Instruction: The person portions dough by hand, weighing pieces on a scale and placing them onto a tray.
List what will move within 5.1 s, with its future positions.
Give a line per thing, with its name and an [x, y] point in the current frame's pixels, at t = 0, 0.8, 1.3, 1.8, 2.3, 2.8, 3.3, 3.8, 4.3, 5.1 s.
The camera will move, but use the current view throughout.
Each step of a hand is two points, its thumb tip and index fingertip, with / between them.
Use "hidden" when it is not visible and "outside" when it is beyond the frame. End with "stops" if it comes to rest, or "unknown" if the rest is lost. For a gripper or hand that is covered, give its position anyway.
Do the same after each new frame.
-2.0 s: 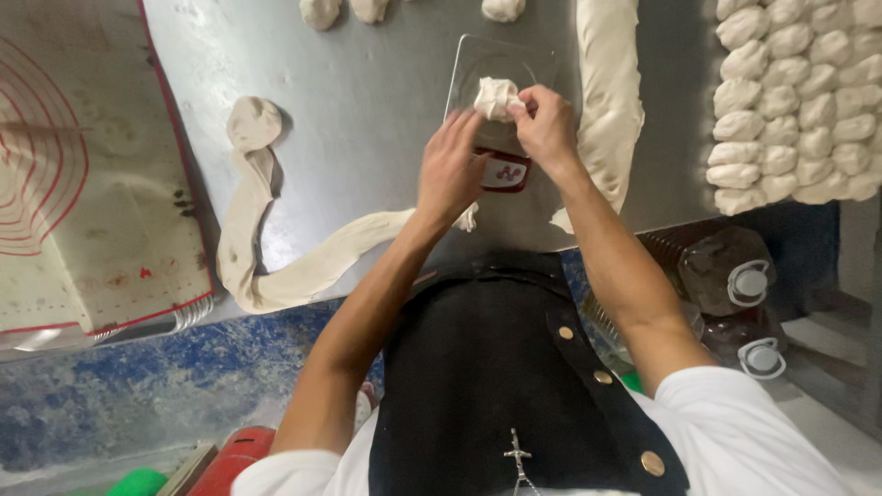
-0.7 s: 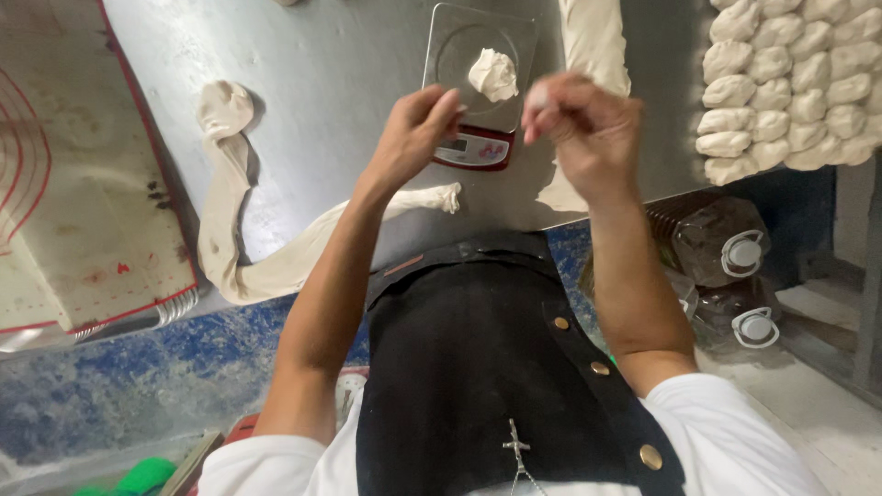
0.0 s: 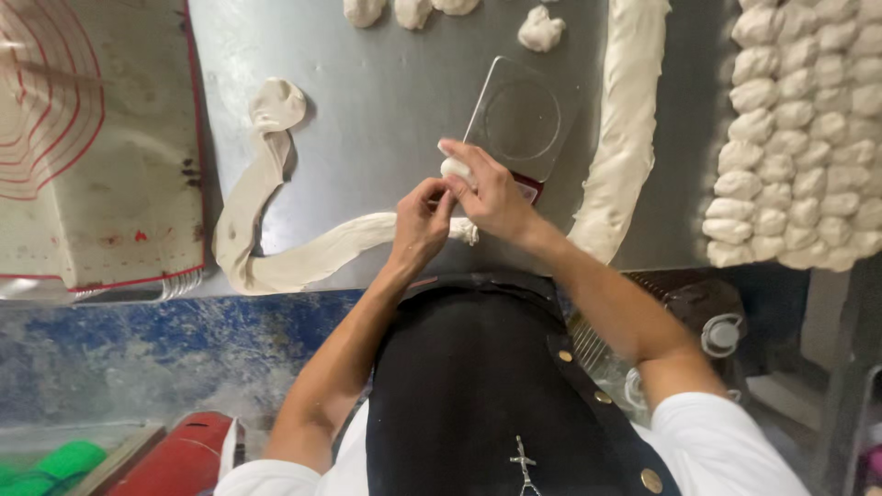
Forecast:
small dough piece: [458, 169] [435, 89] stops
small dough piece: hidden hidden [479, 181] [517, 316] [533, 126] [533, 126] [533, 126] [533, 126] [533, 126] [514, 100]
left hand: [456, 189]/[454, 188] [421, 217]/[422, 200] [464, 229]/[449, 178] [458, 207]/[451, 211] [440, 228]/[439, 214] [452, 247]/[455, 223] [437, 234]/[429, 186] [439, 238]/[436, 205] [445, 231]/[449, 219] [407, 250]/[392, 206]
right hand: [448, 172]/[451, 131] [471, 217]/[467, 199] [453, 174]/[466, 178] [495, 328]/[487, 298] [452, 230]/[449, 214] [461, 228]/[461, 224] [477, 176]/[513, 121] [441, 224]/[441, 217] [460, 221]/[461, 219] [506, 91]/[508, 89]

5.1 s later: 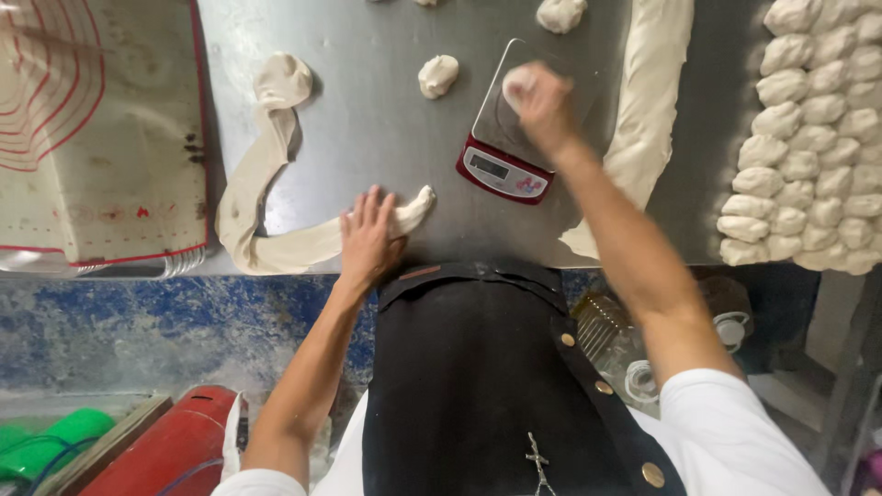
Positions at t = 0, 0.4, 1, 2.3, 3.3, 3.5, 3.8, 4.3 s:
long twisted dough rope: [251, 251] [240, 249] [231, 253] [266, 239] [249, 248] [248, 240] stops
small dough piece: [518, 88] [480, 6] [463, 36] stops
small dough piece: hidden hidden [429, 193] [519, 85] stops
left hand: [404, 240]/[390, 194] [369, 247]/[362, 204] [417, 220]/[415, 204] [456, 227]/[454, 198] [463, 217]/[442, 205] [446, 206]/[441, 210] [445, 202]/[449, 224] [461, 209]/[452, 186]
right hand: [510, 78]/[513, 76] [456, 51]/[459, 38] [439, 212]/[426, 171] [460, 217]/[462, 208] [489, 131]/[518, 86] [494, 137]/[510, 110] [452, 210]/[447, 197] [549, 103]/[562, 63]

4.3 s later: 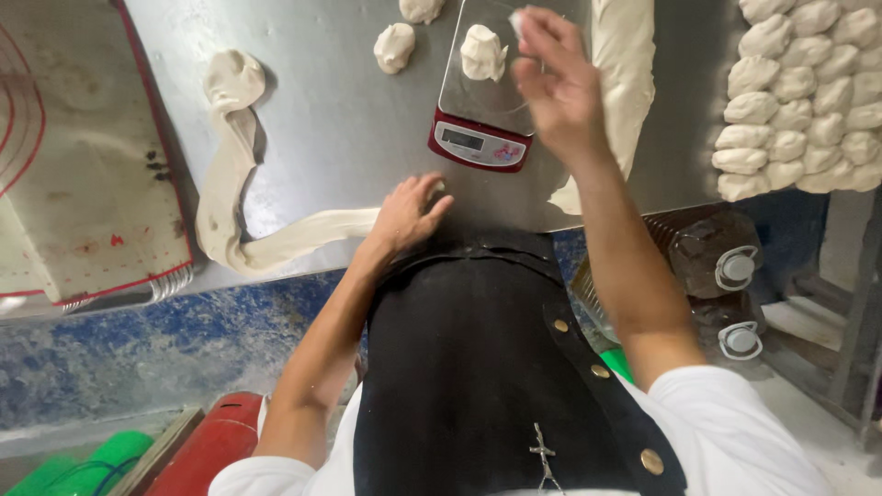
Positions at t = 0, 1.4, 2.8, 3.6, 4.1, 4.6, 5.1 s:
long twisted dough rope: [232, 254] [242, 231] [250, 231] [246, 219] stops
small dough piece: hidden [426, 180] [471, 253] [484, 89] stops
left hand: [444, 195]/[431, 173] [343, 251]/[334, 228] [458, 184]/[455, 182] [451, 211]/[448, 187] [448, 214]/[449, 171] [431, 180]/[432, 184] [450, 209]/[452, 202]
right hand: [512, 71]/[519, 26] [416, 190]/[420, 173] [454, 264]/[447, 257] [457, 198]/[461, 191] [499, 126]/[516, 79] [435, 212]/[438, 183] [478, 118]/[488, 79]

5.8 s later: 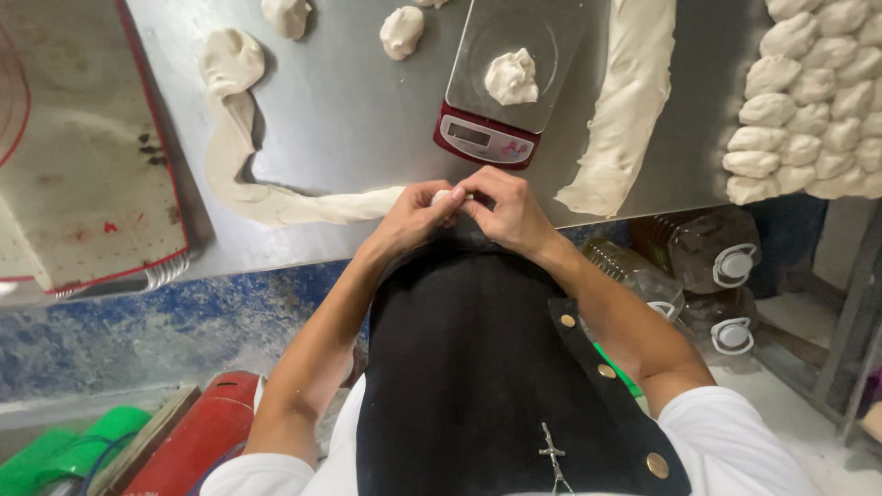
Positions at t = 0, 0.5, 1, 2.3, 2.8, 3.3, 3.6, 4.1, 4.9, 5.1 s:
long twisted dough rope: [255, 203] [253, 207] [259, 215] [256, 223] [259, 218] [261, 212] [260, 207] [259, 213] stops
small dough piece: [511, 77] [511, 77] [499, 71] [364, 14] stops
small dough piece: hidden hidden hidden [497, 147] [534, 116] [499, 63] [499, 63] [499, 63] [543, 92] [531, 124]
left hand: [460, 193]/[460, 213] [453, 176]/[468, 189] [469, 226]/[458, 174] [467, 196]/[453, 141] [452, 197]/[446, 177] [449, 217]/[445, 191] [458, 208]/[451, 203] [461, 204]/[447, 164] [400, 106]/[386, 90] [396, 92]/[394, 90]
right hand: [462, 201]/[461, 190] [511, 108]/[521, 63] [485, 66]/[520, 2] [467, 142]/[470, 149] [495, 195]/[507, 148] [456, 202]/[458, 195] [466, 197]/[466, 193] [494, 79]/[522, 13] [550, 103]/[602, 31] [533, 127]/[583, 55]

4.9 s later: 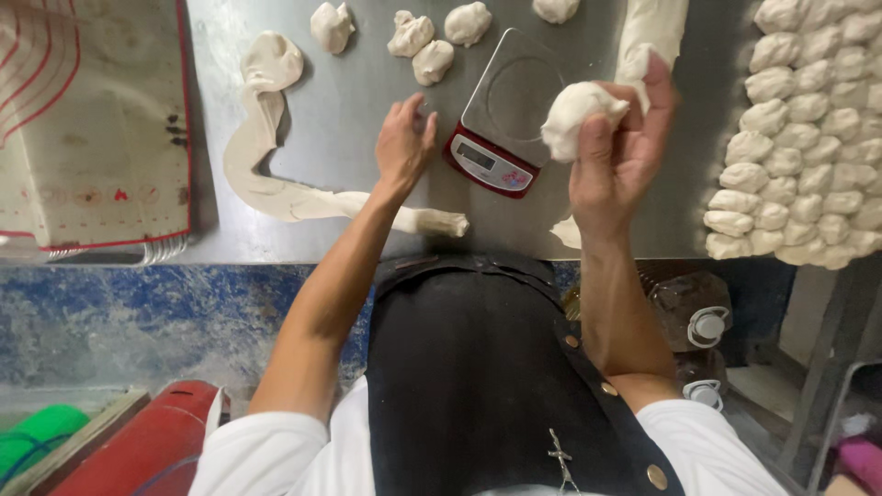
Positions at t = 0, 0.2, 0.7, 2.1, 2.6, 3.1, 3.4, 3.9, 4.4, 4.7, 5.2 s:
long twisted dough rope: [276, 198] [276, 198] [280, 196] [319, 173] [324, 167] [323, 164] [321, 164] [319, 164] [326, 164] [322, 165] [322, 174]
small dough piece: [579, 117] [563, 144] [390, 104] stops
small dough piece: hidden hidden hidden [509, 208] [561, 100] [561, 100] [561, 100] [561, 100] [561, 100] [561, 100] [530, 106]
left hand: [433, 118]/[421, 102] [429, 105]/[427, 104] [398, 187]/[395, 185] [487, 189]/[483, 190] [472, 211]/[476, 190] [484, 219]/[481, 197] [488, 218]/[491, 192] [488, 215]/[481, 207] [479, 197]/[482, 216] [488, 216]/[482, 231] [477, 228]/[483, 179]
right hand: [593, 121]/[645, 68] [575, 140]/[626, 86] [419, 175]/[419, 126] [490, 200]/[486, 202] [514, 169]/[528, 141] [484, 206]/[487, 198] [490, 203]/[489, 205] [539, 169]/[536, 163] [483, 211]/[483, 184] [500, 213]/[497, 211] [504, 123]/[519, 87]

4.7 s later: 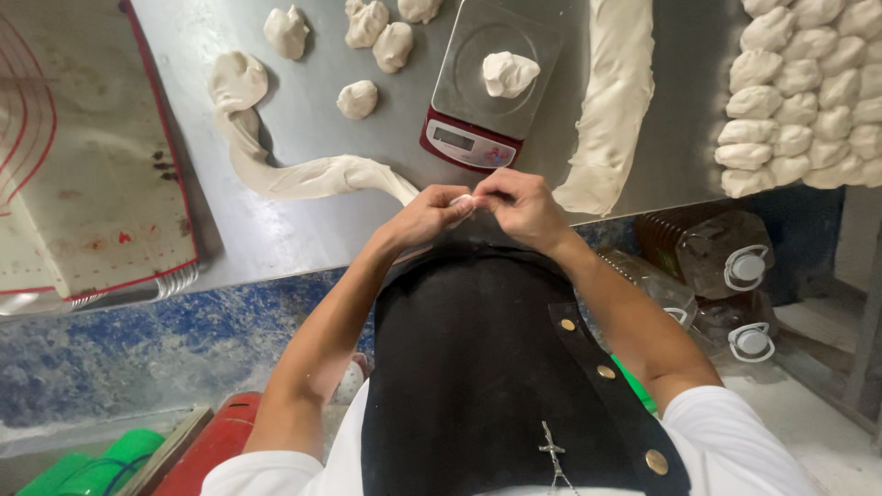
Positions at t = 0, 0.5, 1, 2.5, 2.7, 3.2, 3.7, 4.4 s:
long twisted dough rope: [296, 180] [306, 187] [331, 184] [359, 186] [374, 184] [379, 188] [383, 170] [390, 169]
small dough piece: [509, 73] [494, 78] outside outside stops
small dough piece: hidden hidden hidden [463, 167] [475, 204] [507, 63] [507, 63] [508, 43]
left hand: [474, 200]/[472, 216] [469, 214]/[466, 162] [316, 118]/[291, 96] [454, 194]/[440, 155] [459, 174]/[456, 174] [449, 191]/[450, 175] [481, 207]/[476, 195] [499, 218]/[492, 192]
right hand: [481, 196]/[477, 195] [473, 101]/[481, 60] outside [446, 152]/[450, 155] [456, 203]/[453, 205] [481, 173]/[479, 151] [489, 196]/[485, 192] [478, 60]/outside

